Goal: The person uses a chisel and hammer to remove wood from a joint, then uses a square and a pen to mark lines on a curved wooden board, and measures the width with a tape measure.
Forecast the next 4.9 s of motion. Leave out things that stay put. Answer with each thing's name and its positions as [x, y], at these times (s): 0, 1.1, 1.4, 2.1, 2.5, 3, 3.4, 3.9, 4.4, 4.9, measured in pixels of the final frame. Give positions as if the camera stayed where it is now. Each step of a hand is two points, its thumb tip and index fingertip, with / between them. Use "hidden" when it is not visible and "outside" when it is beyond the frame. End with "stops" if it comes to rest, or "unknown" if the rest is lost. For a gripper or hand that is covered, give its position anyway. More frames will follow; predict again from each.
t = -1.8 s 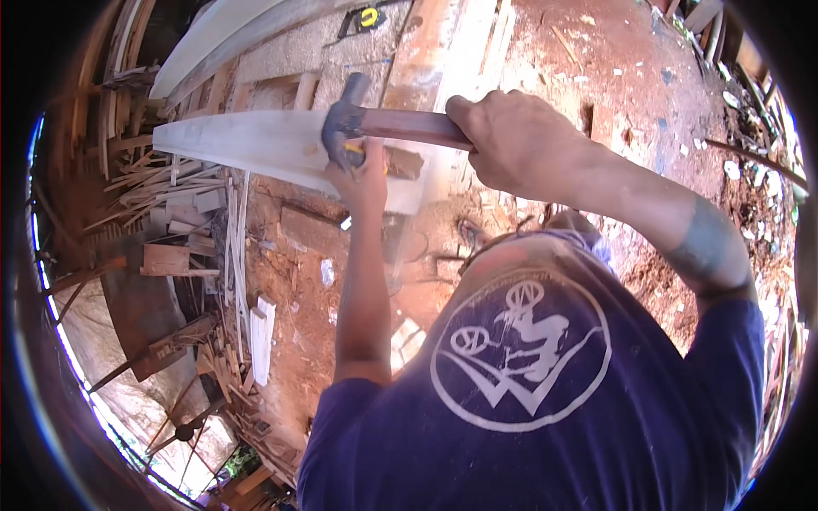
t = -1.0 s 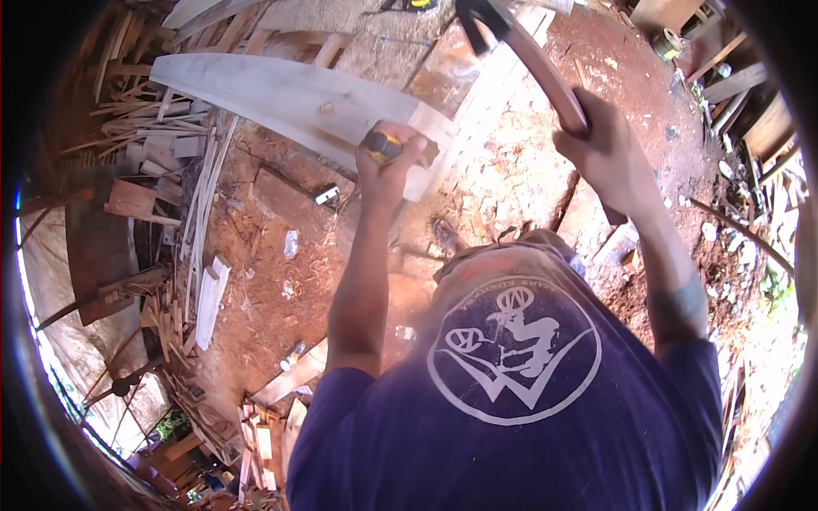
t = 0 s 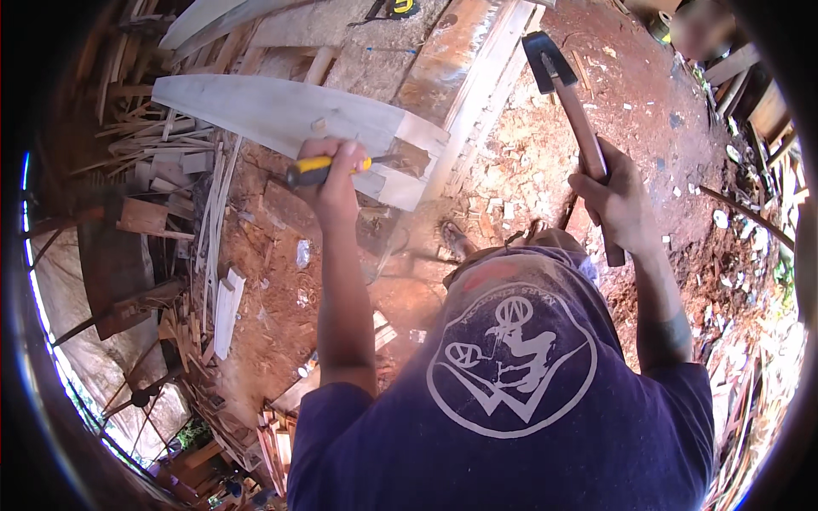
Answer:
claw hammer with wooden handle: [583, 134] [407, 68] [420, 140] [525, 127] [573, 135] [470, 120] [420, 135] [457, 128] [555, 126] [430, 147]
chisel with yellow and black handle: [351, 165] [367, 155] [360, 156] [370, 160] [369, 140] [364, 156] [368, 145] [371, 156] [374, 148] [382, 122]
left hand: [346, 147]/[335, 151] [379, 134]/[372, 146] [371, 140]/[356, 126] [379, 142]/[373, 150] [384, 117]/[375, 132] [377, 130]/[369, 146] [387, 131]/[372, 121] [390, 144]/[381, 152] [393, 124]/[384, 136] [389, 115]/[384, 123]
right hand: [577, 176]/[588, 178] [502, 115]/[486, 88] [471, 160]/[465, 136] [558, 181]/[551, 164] [591, 185]/[595, 176] [533, 157]/[524, 143] [470, 164]/[463, 136] [509, 171]/[504, 148] [572, 176]/[575, 165] [474, 166]/[466, 134]

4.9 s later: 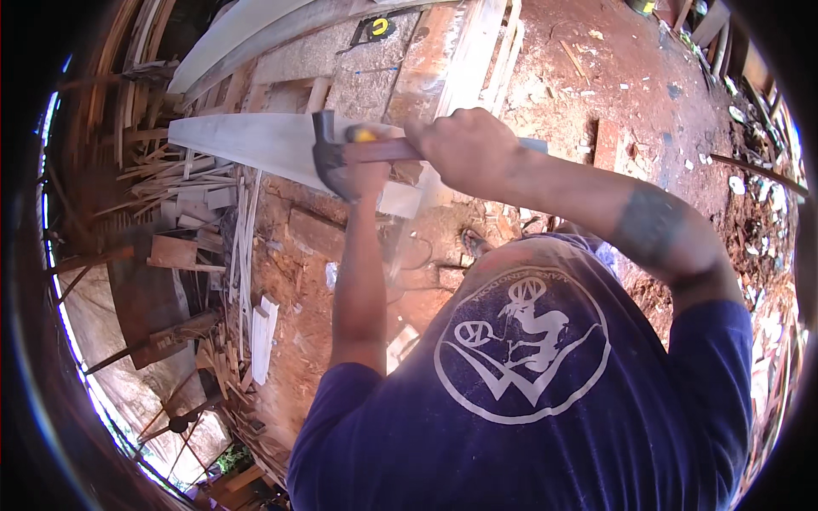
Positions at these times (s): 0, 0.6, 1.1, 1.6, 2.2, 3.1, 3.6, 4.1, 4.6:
claw hammer with wooden handle: [396, 149] [369, 50] [511, 102] [485, 105] [287, 58] [496, 128] [615, 149] [615, 174] [629, 176]
chisel with yellow and black handle: [368, 138] [368, 150] [364, 196] [364, 172] [366, 169] [374, 172] [448, 140] [452, 176] [394, 163]
left hand: [373, 131]/[371, 139] [386, 137]/[376, 145] [386, 175]/[377, 180] [383, 155]/[374, 163] [384, 149]/[375, 159] [392, 163]/[382, 166] [479, 135]/[473, 136] [458, 180]/[460, 168] [422, 154]/[414, 157]
right hand: [438, 159]/[427, 132] [432, 83]/[426, 62] [540, 148]/[540, 134] [516, 142]/[517, 129] [374, 85]/[349, 50] [532, 161]/[525, 141] [602, 181]/[611, 183] [603, 201]/[612, 206] [619, 200]/[628, 205]

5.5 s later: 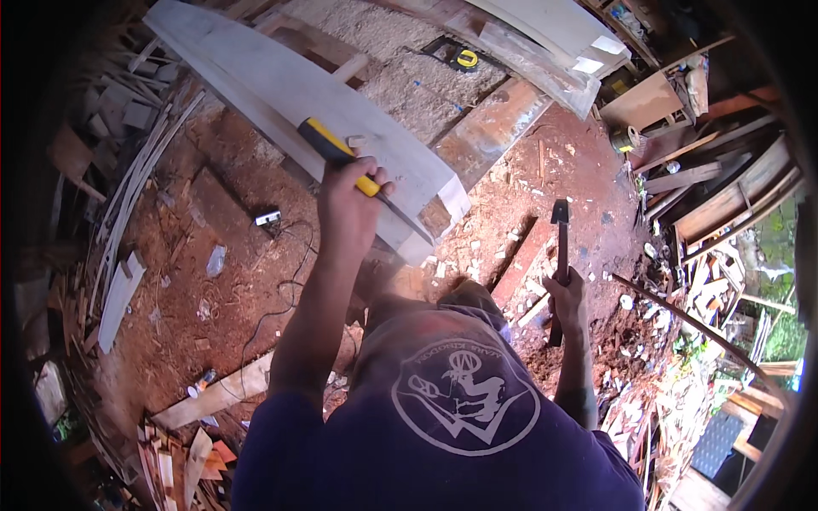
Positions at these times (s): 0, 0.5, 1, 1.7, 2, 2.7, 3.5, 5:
claw hammer with wooden handle: [562, 259] [533, 105] [517, 61] [528, 77] stops
chisel with yellow and black handle: [366, 185] [461, 124] [492, 81] [482, 90] stops
curved pale wooden board with notched end: [294, 102] [294, 102] [294, 102] [337, 126] [259, 91] [304, 85] [358, 74] [362, 87]
left hand: [364, 161]/[358, 152] [463, 104]/[452, 101] [475, 92]/[469, 89] [314, 148]/[324, 153] [282, 176]/[294, 177] [359, 113]/[292, 105] [426, 98]/[387, 76] [426, 359]/[421, 357]
right hand: [549, 280]/[555, 282] [545, 128]/[548, 121] [535, 82]/[530, 69] [410, 160]/[409, 127] [376, 189]/[380, 151] [519, 78]/[515, 61] [532, 81]/[527, 78] [416, 36]/[427, 31]

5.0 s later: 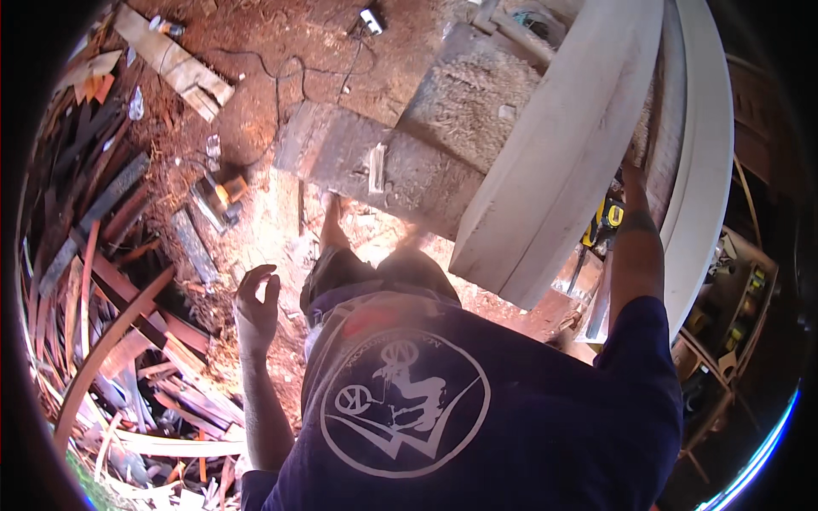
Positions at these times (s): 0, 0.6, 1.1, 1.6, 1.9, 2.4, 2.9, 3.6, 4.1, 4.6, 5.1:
curved pale wooden board with notched end: [582, 115] [582, 115] [582, 115] [582, 115] [582, 115] [582, 115] [578, 123] [600, 84] [609, 70] [602, 94] [602, 94]
metal try square with black handle: [613, 189] [625, 187] [544, 178] [478, 183] [464, 180] [435, 244] [434, 225] [468, 233] [467, 232] [364, 160] [439, 365]
pen with blue cap: hidden hidden [477, 179] [467, 336] [408, 343] [435, 336] [566, 219] [589, 245] [603, 264] [363, 190] [420, 338]
left hand: [273, 275]/[272, 266] [236, 216]/[239, 207] [425, 148]/[446, 163] [410, 159]/[392, 177] [457, 132]/[434, 140] [470, 228]/[471, 207] [487, 204]/[488, 187] [496, 204]/[500, 202] [492, 201]/[508, 196] [390, 120]/[413, 108] outside/[533, 7]
right hand: [622, 153]/[628, 163] [642, 172]/[632, 182] [475, 217]/[501, 209] [452, 337]/[443, 328] [397, 343]/[385, 339] [424, 338]/[420, 333] [565, 228]/[551, 226] [571, 238]/[556, 232] [584, 277]/[567, 278] [353, 196]/[369, 225] [422, 325]/[413, 312]

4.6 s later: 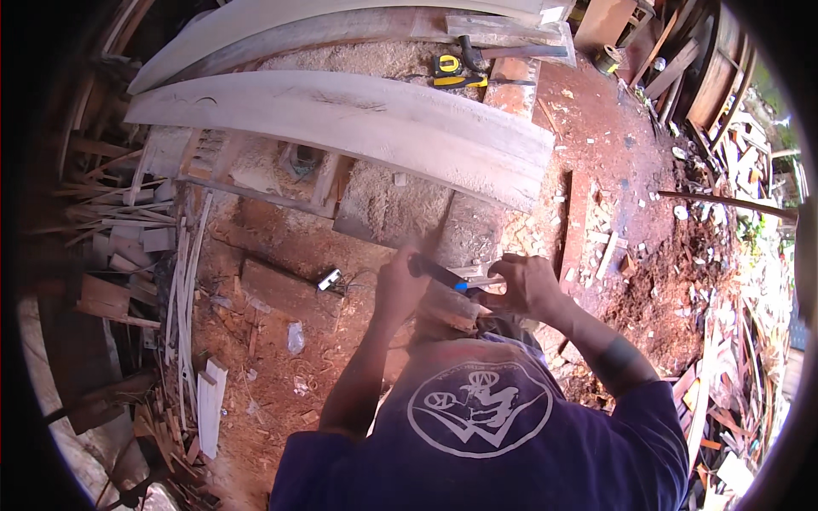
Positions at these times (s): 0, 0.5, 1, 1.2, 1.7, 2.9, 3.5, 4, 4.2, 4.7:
curved pale wooden board with notched end: [358, 121] [358, 121] [291, 107] [289, 135] [339, 118] [405, 93] [387, 80] stops
metal try square with black handle: [458, 281] [613, 203] [565, 173] [564, 231] [579, 173] [629, 180] [437, 242] [547, 72] [536, 118] [536, 123]
pen with blue cap: [478, 284] [588, 227] [554, 192] [562, 192] [586, 194] [624, 187] [467, 266] [569, 237] [534, 162] [540, 149]
left hand: [427, 269]/[416, 255] [289, 174]/[297, 178] [278, 123]/[291, 128] [265, 144]/[276, 153] [246, 118]/[259, 144] [278, 69]/[277, 80] [411, 168]/[472, 204] [506, 118]/[543, 94] [497, 157]/[531, 140] [488, 149]/[535, 139]
right hand: [482, 291]/[502, 276] [576, 227]/[569, 233] [545, 192]/[536, 212] [541, 252]/[533, 269] [565, 207]/[563, 232] [609, 177]/[586, 197] [439, 285]/[419, 303] [556, 234]/[535, 229] [519, 164]/[498, 167] [518, 151]/[501, 157]

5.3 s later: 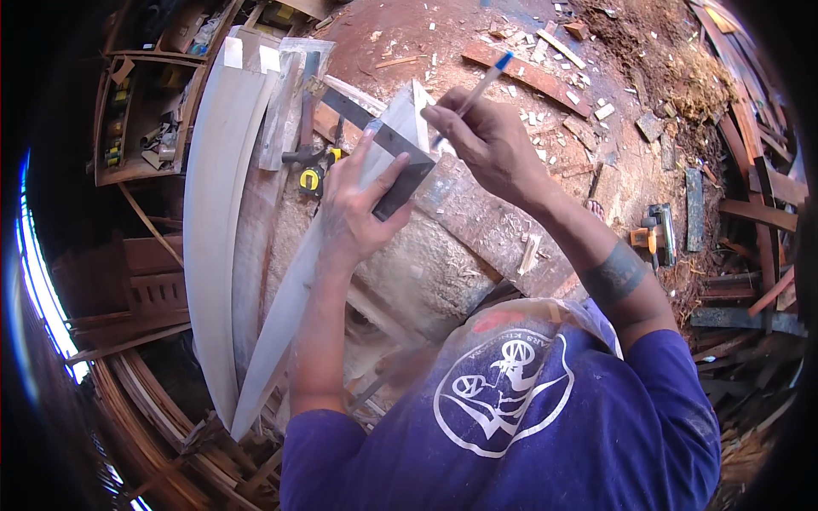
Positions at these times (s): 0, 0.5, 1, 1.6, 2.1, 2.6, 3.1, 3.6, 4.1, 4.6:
curved pale wooden board with notched end: [311, 262] [311, 262] [311, 262] [336, 235] [344, 262] [395, 273] [422, 279] stops
metal try square with black handle: [381, 133] [368, 117] [369, 124] [490, 102] [518, 94] [518, 118] [473, 215] [479, 205] stops
pen with blue cap: [476, 96] [421, 110] [454, 118] [548, 134] [559, 100] [576, 113] [504, 234] [520, 223] stops
left hand: [405, 201]/[408, 153] [405, 201]/[409, 153] [404, 201]/[410, 153] [365, 251]/[309, 201] [364, 290]/[331, 246] [426, 310]/[409, 286] [495, 295]/[492, 239] [482, 267]/[491, 224] unknown
right hand: [439, 109]/[437, 120] [395, 120]/[396, 115] [425, 118]/[429, 121] [505, 160]/[507, 179] [536, 106]/[522, 113] [555, 134]/[550, 145] [495, 254]/[483, 253] [505, 241]/[491, 247] stops

